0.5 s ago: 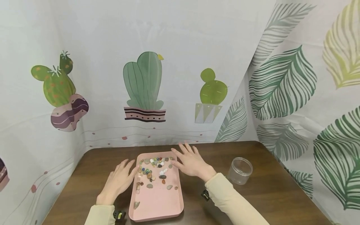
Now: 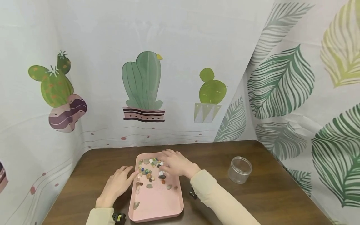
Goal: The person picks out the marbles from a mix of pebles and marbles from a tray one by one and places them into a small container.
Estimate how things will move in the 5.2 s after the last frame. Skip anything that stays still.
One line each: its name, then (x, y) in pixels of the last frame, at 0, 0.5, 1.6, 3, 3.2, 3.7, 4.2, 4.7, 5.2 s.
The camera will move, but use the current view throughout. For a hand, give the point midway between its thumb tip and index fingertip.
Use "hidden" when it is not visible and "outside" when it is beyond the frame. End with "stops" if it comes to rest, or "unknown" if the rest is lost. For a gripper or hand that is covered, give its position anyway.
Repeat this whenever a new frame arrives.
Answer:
green glass marble: (150, 172) (150, 172) (151, 171) (165, 161) (170, 162) (189, 158) (205, 152) (216, 151) (233, 150)
right hand: (159, 164) (151, 164) (151, 173) (165, 163) (170, 164) (189, 160) (206, 154) (218, 151) (236, 152)

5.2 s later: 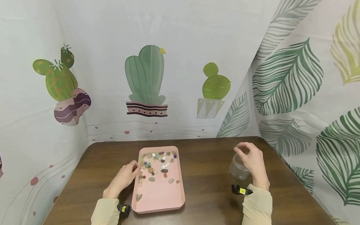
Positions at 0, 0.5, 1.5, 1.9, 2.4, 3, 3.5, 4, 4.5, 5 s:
green glass marble: (236, 147) (250, 154) (244, 164) hidden hidden hidden hidden hidden hidden hidden
right hand: (238, 148) (253, 154) (246, 163) (245, 165) (243, 162) (245, 155) (227, 148) (204, 151) (180, 159) (163, 163)

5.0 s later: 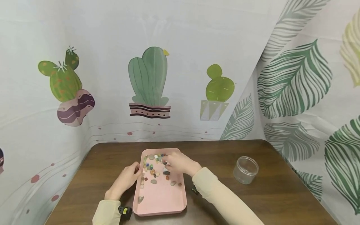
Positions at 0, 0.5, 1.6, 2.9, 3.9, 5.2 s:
clear greenish glass marble: (160, 159) hidden (158, 159) (161, 151) (193, 161) (251, 156)
right hand: (165, 165) (160, 161) (159, 160) (161, 153) (194, 162) (252, 158)

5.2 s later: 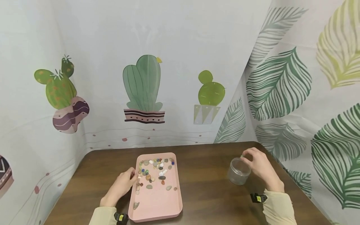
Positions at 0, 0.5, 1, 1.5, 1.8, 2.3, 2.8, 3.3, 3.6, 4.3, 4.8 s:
clear greenish glass marble: (242, 156) (240, 163) hidden hidden hidden hidden hidden hidden hidden hidden hidden
right hand: (244, 158) (242, 164) (240, 166) (239, 167) (240, 166) (241, 159) (224, 150) (194, 154) (176, 156) (150, 161) (145, 165)

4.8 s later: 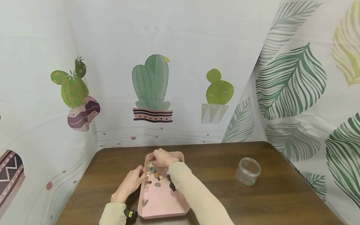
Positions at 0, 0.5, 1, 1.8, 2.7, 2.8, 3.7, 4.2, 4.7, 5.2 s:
light green glass marble: (151, 162) (150, 163) (151, 161) (161, 163) (200, 161) (205, 157) (245, 157) (248, 164) (244, 171) (240, 178)
right hand: (153, 163) (150, 168) (151, 164) (163, 169) (202, 162) (207, 158) (247, 160) (250, 165) (250, 165) (248, 159)

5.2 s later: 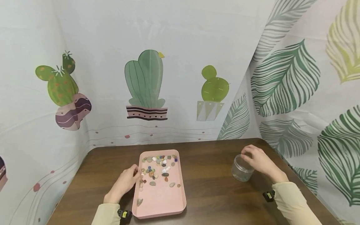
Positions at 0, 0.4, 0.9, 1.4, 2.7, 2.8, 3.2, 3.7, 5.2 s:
blue glass marble: (149, 167) (149, 167) (149, 167) (149, 167) hidden hidden (151, 165) (154, 162) (198, 160)
right hand: (243, 156) (220, 151) (188, 156) (173, 157) (148, 167) (149, 167) (152, 167) (153, 164) (199, 162)

